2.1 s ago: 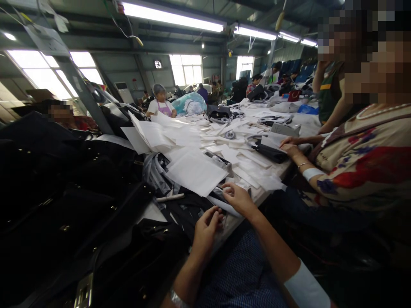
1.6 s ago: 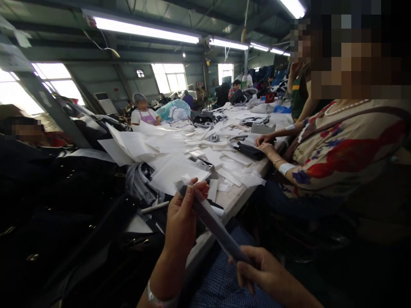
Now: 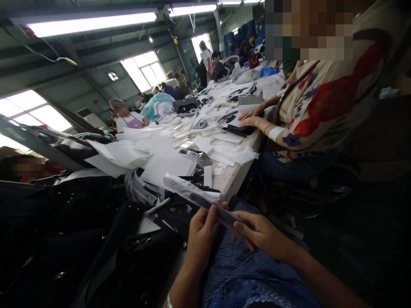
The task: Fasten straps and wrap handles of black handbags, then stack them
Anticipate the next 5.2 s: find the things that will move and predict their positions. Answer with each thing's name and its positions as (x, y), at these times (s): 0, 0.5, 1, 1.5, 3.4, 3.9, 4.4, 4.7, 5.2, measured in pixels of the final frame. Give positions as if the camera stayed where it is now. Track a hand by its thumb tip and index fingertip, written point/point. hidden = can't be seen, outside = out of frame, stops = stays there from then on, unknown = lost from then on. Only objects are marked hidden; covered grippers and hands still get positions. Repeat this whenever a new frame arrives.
black handbag with gold clasp: (132, 269) (132, 269) (132, 269) (132, 269) (127, 296) (136, 280) (143, 266) (132, 294) (135, 301)
black strap with translucent sleeve: (205, 202) (243, 288) (190, 304) (204, 266) (93, 301) (101, 287) (109, 274) outside outside
left hand: (214, 206)/(221, 205) outside outside (199, 279)/(203, 299) unknown
right hand: (235, 222)/(227, 224) (259, 286)/(257, 280) (220, 222)/(225, 221) (223, 214)/(226, 213) (129, 250)/(128, 249) unknown

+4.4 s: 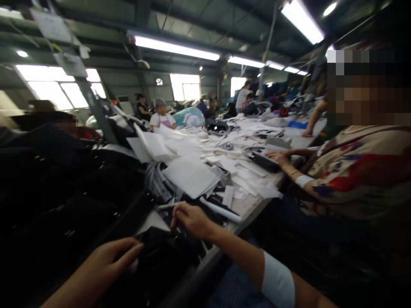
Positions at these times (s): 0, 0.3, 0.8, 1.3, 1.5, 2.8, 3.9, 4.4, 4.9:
black handbag with gold clasp: (157, 261) (141, 288) (140, 298) (141, 294) (134, 294) outside (154, 294) (150, 284) (146, 275)
black strap with translucent sleeve: (138, 252) outside outside outside outside outside hidden hidden hidden
left hand: (149, 244)/(140, 261) (147, 247)/(143, 264) (145, 248)/(138, 268) (152, 246)/(142, 266) (151, 247)/(142, 260) (163, 261)/(156, 274) (165, 268)/(161, 280) unknown
right hand: (174, 217)/(169, 226) (165, 236)/(155, 229) (161, 255)/(163, 257) (162, 252)/(163, 241) (163, 253)/(163, 242) (164, 264)/(161, 254) (167, 270)/(165, 268) unknown

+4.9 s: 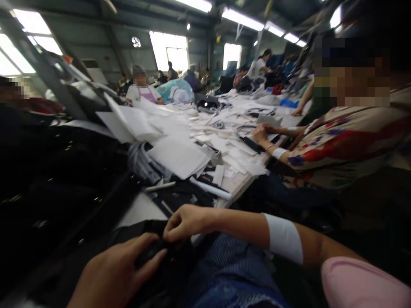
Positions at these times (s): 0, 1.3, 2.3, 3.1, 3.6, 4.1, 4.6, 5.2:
black handbag with gold clasp: (132, 261) (131, 280) (138, 274) (139, 266) (145, 272) (140, 276) (136, 281) (136, 279)
black strap with translucent sleeve: hidden outside outside (138, 253) (140, 253) (140, 252) (143, 260) outside
white-handled screwdriver: (161, 187) (161, 187) (161, 187) (164, 166) (186, 231) (191, 225) (180, 242) (188, 219)
left hand: (154, 257)/(154, 244) (159, 245)/(144, 256) (166, 245)/(159, 243) (155, 247)/(154, 244) (160, 246)/(155, 245) (156, 250)/(152, 247) (157, 256)/(156, 249) (157, 251)/(158, 245)
right hand: (166, 245)/(165, 243) (166, 245)/(165, 246) (168, 241)/(166, 242) (162, 170)/(158, 174) (167, 247)/(167, 257) (169, 242)/(169, 252) (164, 256)/(167, 272) (168, 236)/(171, 246)

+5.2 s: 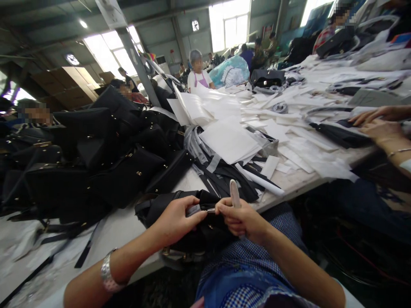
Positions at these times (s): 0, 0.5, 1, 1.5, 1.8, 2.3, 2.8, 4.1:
black handbag with gold clasp: (189, 224) (189, 220) (168, 228) (168, 228) (168, 228) (183, 219) (176, 218) (157, 235)
black strap with translucent sleeve: (180, 253) (156, 253) (194, 228) (188, 195) (188, 195) (184, 197) (183, 196) (205, 183)
white-handled screwdriver: (235, 196) (200, 178) hidden hidden hidden hidden hidden hidden
left hand: (207, 211)/(206, 208) (199, 195)/(200, 182) (180, 248)/(194, 224) (166, 287)/(167, 291) (150, 236)/(151, 241) (146, 206)/(155, 197) (126, 197)/(134, 185) (137, 199)/(130, 181)
right hand: (217, 203)/(217, 212) (207, 209)/(205, 215) (209, 183)/(202, 186) (167, 277)/(178, 251) (168, 226)/(182, 206) (163, 177)/(165, 174) (165, 183)/(166, 187) (140, 197)/(137, 190)

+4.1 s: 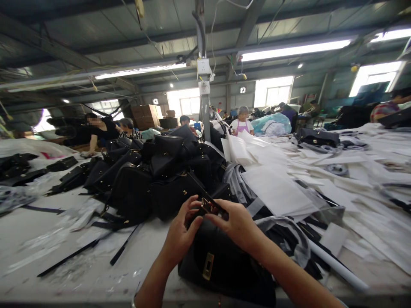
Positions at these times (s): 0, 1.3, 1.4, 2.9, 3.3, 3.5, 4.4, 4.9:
black strap with translucent sleeve: (273, 225) (276, 235) (275, 235) (275, 223) (281, 228) (256, 206) (290, 226) (269, 221)
left hand: (202, 216)/(198, 198) (201, 200)/(203, 193) (197, 198)/(200, 192) (219, 212)/(221, 202) (232, 216)/(235, 207) (244, 226)/(244, 217) (242, 224)/(243, 216) (241, 226)/(248, 218)
right hand: (207, 216)/(204, 208) (236, 205)/(226, 211) (233, 209)/(226, 222) (230, 216)/(230, 231) (224, 204)/(217, 202) (260, 179)/(250, 184) (259, 208)/(250, 211) (267, 209)/(260, 213)

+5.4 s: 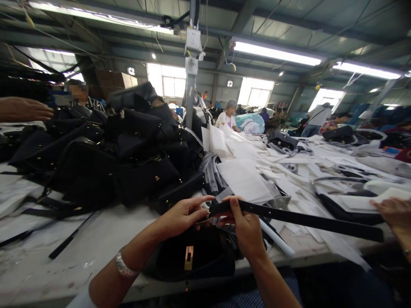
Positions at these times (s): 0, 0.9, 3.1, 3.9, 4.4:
black strap with translucent sleeve: (241, 208) (227, 202) (139, 202) (178, 167) (205, 190)
left hand: (211, 211)/(215, 197) (198, 221)/(201, 202) (112, 213)/(113, 210) (166, 161)/(170, 158) (176, 204)/(180, 192)
right hand: (231, 199)/(223, 202) (270, 181)/(262, 179) (196, 198)/(191, 186) (189, 167)/(184, 165) (237, 142)/(234, 152)

